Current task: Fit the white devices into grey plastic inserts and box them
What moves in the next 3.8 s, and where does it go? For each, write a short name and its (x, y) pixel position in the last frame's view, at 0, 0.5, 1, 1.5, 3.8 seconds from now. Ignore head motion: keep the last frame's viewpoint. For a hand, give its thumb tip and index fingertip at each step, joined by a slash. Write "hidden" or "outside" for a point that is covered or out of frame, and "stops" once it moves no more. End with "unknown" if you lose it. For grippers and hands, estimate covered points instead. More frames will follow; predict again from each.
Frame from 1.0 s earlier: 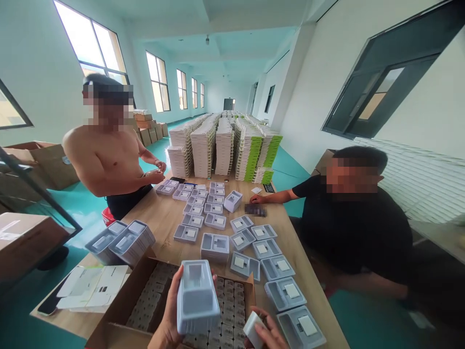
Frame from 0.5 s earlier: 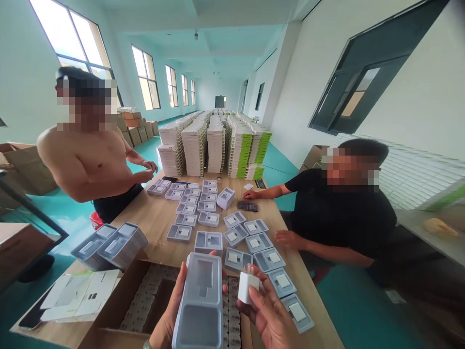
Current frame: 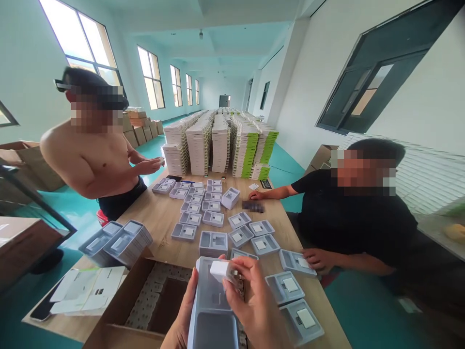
white charger plug: (221, 270) (217, 277) (221, 284) (223, 294) (237, 247)
grey plastic insert tray: (214, 308) (215, 301) (218, 310) (220, 322) (241, 262)
left hand: (198, 266)/(222, 260) (203, 268)/(228, 266) (208, 277)/(230, 283) (211, 283)/(227, 287) (243, 248)/(247, 255)
right hand: (228, 278)/(230, 266) (221, 298)/(215, 277) (223, 306)/(216, 284) (230, 306)/(213, 295) (266, 243)/(262, 259)

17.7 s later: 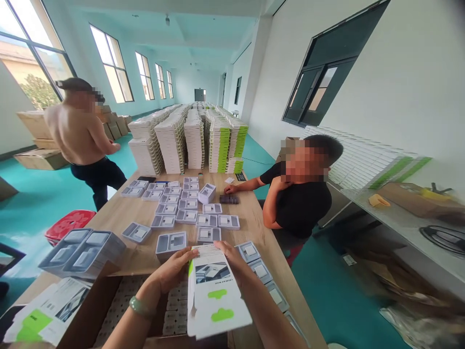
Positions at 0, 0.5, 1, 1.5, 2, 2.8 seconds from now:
white and green printed retail box: (216, 293) (193, 261) (195, 261) (207, 269) (204, 281) (206, 288)
left hand: (201, 248)/(205, 252) (199, 267)/(200, 262) (198, 271)/(200, 254) (196, 278)/(200, 261) (193, 268)/(185, 246) (195, 257)/(191, 267)
right hand: (214, 239)/(215, 249) (205, 259)/(207, 280) (205, 260)/(205, 249) (217, 269)/(218, 242) (216, 265)/(215, 257) (219, 248)/(222, 264)

